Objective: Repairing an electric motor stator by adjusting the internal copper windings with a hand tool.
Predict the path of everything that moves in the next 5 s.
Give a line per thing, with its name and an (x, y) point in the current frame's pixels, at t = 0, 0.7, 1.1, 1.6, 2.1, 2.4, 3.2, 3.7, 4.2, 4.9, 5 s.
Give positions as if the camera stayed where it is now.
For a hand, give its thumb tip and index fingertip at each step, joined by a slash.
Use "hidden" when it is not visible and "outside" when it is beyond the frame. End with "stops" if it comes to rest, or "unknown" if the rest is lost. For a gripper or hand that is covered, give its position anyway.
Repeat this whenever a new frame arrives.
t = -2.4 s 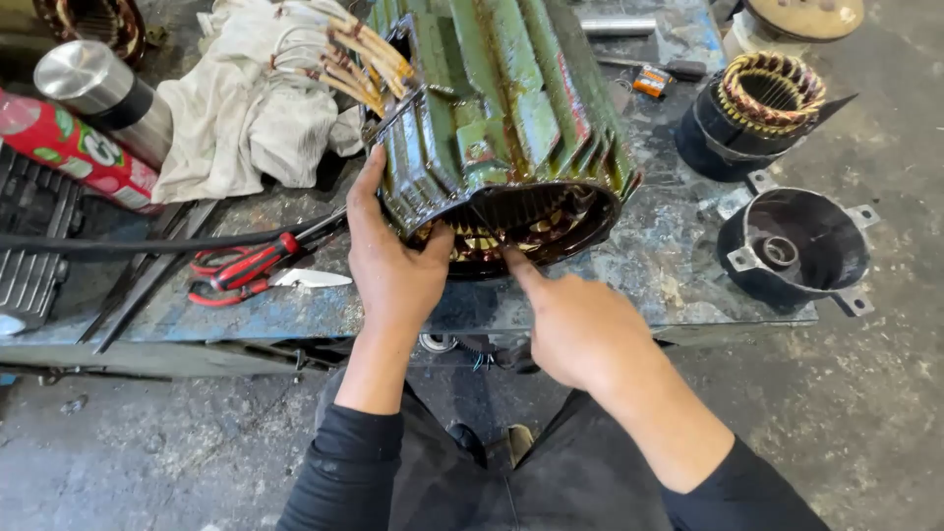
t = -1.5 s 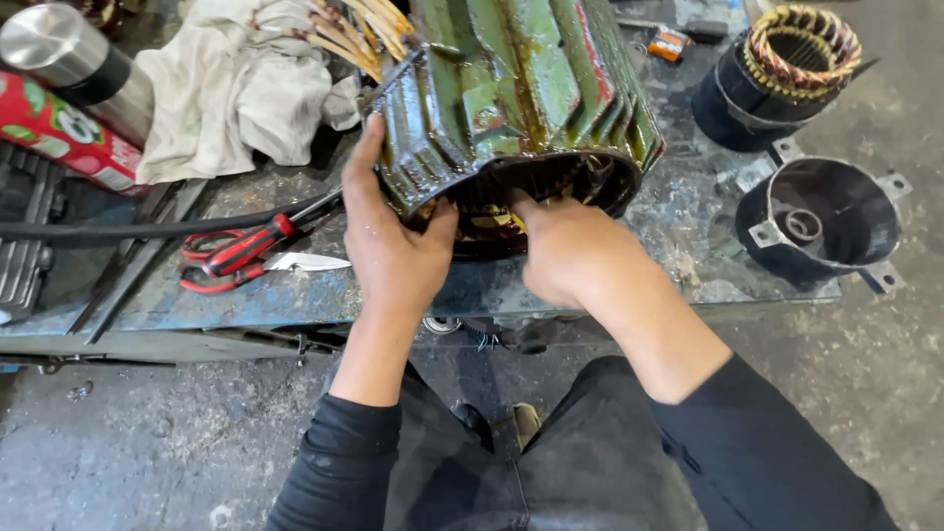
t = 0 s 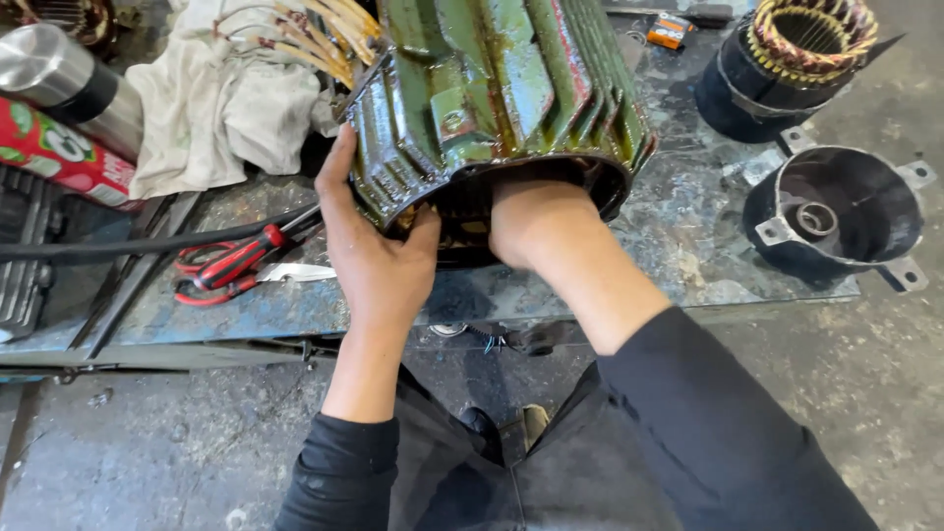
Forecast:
yellow-handled screwdriver: hidden hidden hidden hidden hidden (510, 222) hidden hidden hidden (510, 257) (505, 246)
green finned motor stator housing: (499, 100) (500, 95) (494, 93) (495, 94) (492, 92) (488, 86) (498, 96) (499, 93) (497, 84) (479, 72) (478, 70)
left hand: (417, 202)/(336, 123) (419, 204)/(337, 128) (417, 206)/(337, 129) (417, 202)/(339, 131) (415, 206)/(333, 130) (416, 207)/(333, 129) (416, 206)/(333, 127) (419, 210)/(339, 133) (420, 209)/(336, 129) (429, 218)/(344, 131) (429, 215)/(341, 127)
right hand: (501, 227)/(519, 233) (489, 222)/(506, 216) (500, 237)/(526, 242) (512, 257)/(530, 253) (513, 245)/(526, 235) (530, 256)/(527, 214) (510, 245)/(521, 242) (487, 215)/(502, 216) (489, 224)/(505, 224) (528, 305)/(502, 230) (521, 303)/(500, 227)

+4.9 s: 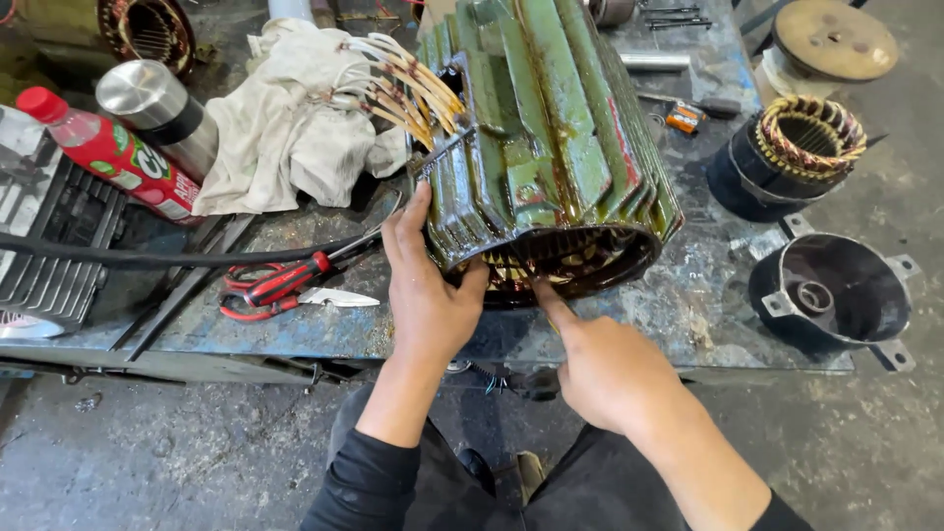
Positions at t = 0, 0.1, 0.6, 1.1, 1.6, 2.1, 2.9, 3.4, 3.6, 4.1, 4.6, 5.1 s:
yellow-handled screwdriver: (549, 307) (544, 296) (544, 293) (544, 301) (544, 309) (556, 334) (561, 324) (564, 336) (560, 331) (570, 346) (554, 347) (567, 342)
right hand: (564, 351)/(541, 281) (557, 349)/(540, 278) (559, 353)/(536, 284) (538, 309)/(532, 276) (556, 379)/(534, 300) (573, 393)/(544, 313) (577, 380)/(553, 306) (586, 399)/(552, 316) (584, 389)/(549, 306) (596, 401)/(556, 311) (583, 414)/(544, 323) (595, 396)/(556, 315)

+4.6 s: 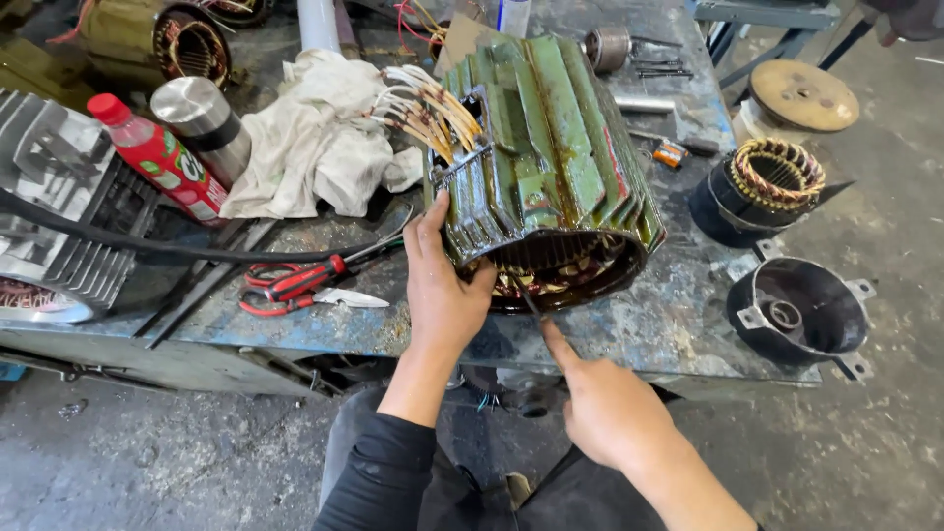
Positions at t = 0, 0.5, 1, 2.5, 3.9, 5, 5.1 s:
yellow-handled screwdriver: (550, 339) (562, 336) (555, 340) (551, 326) (566, 339) (556, 320) (550, 307)
right hand: (575, 399)/(542, 319) (586, 384)/(552, 313) (578, 392)/(543, 313) (571, 389)/(536, 299) (588, 381)/(554, 310) (583, 387)/(551, 320) (570, 362)/(542, 301)

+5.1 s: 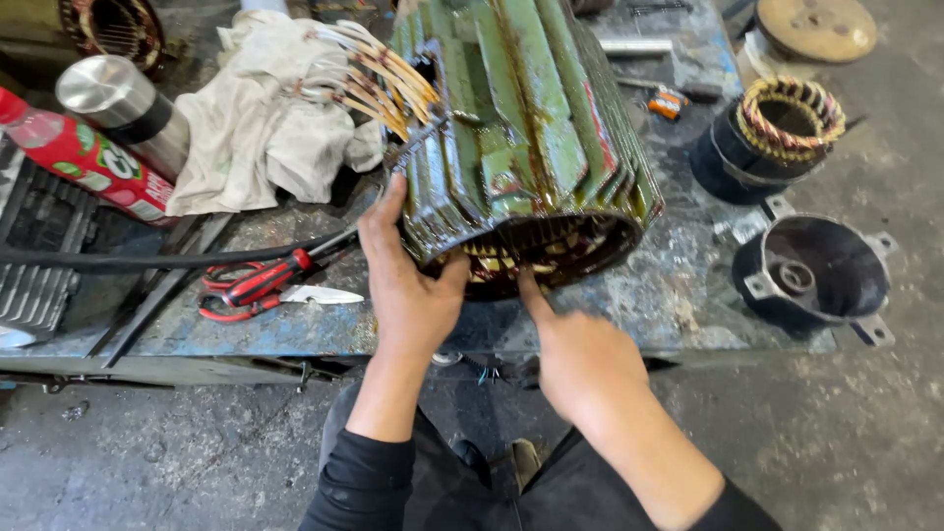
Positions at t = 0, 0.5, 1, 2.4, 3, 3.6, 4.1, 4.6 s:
yellow-handled screwdriver: (533, 295) (538, 304) (543, 314) (567, 315) (560, 313) (547, 320) (539, 308) (517, 263)
right hand: (556, 357)/(524, 287) (517, 245)/(522, 239) (552, 378)/(543, 306) (586, 356)/(576, 306) (582, 354)/(573, 303) (561, 365)/(560, 310) (545, 354)/(549, 307) (514, 279)/(528, 257)

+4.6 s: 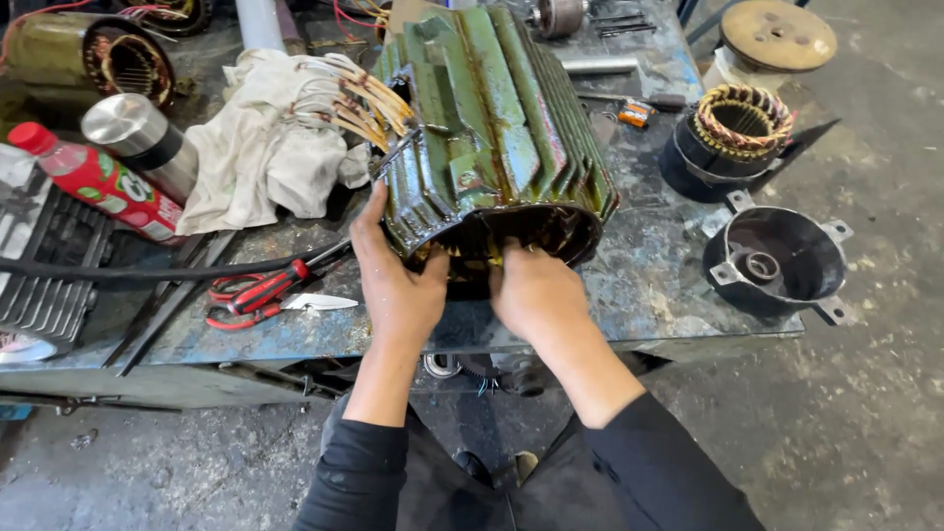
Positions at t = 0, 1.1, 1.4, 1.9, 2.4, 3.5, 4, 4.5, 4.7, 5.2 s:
yellow-handled screwdriver: (496, 261) (506, 261) (503, 257) (510, 283) (517, 309) (516, 300) (586, 397) (514, 375) (489, 338) (459, 344)
left hand: (438, 250)/(378, 184) (429, 249)/(372, 184) (431, 248)/(374, 184) (431, 245)/(372, 184) (434, 250)/(377, 189) (442, 241)/(390, 177) (432, 245)/(386, 180) (525, 386)/(493, 334) (498, 341)/(471, 298) (476, 316)/(454, 268)
right hand: (492, 275)/(507, 256) (507, 287)/(513, 258) (498, 285)/(510, 267) (497, 265)/(504, 255) (527, 346)/(528, 299) (524, 335)/(525, 287) (603, 424)/(594, 387) (527, 448)/(532, 382) (523, 428)/(518, 373) (625, 312)/(606, 272)

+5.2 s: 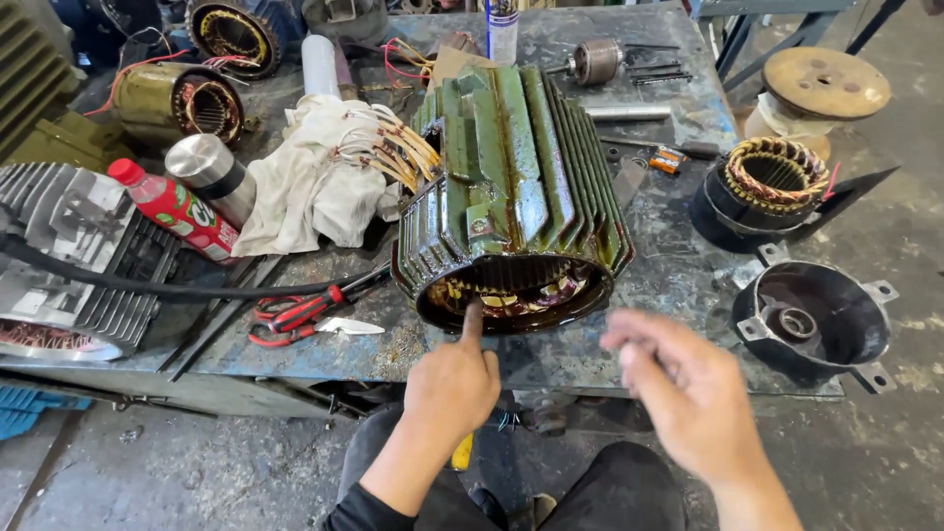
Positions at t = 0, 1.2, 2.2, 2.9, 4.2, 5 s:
yellow-handled screwdriver: (469, 376) (480, 358) (488, 349) (490, 354) hidden (493, 343)
left hand: (487, 350)/(470, 302) (485, 385)/(477, 296) (493, 362)/(478, 297) (503, 349)/(483, 297) (488, 358)/(477, 299) (499, 329)/(483, 313)
right hand: (627, 359)/(610, 318) (529, 185)/(506, 182) stops

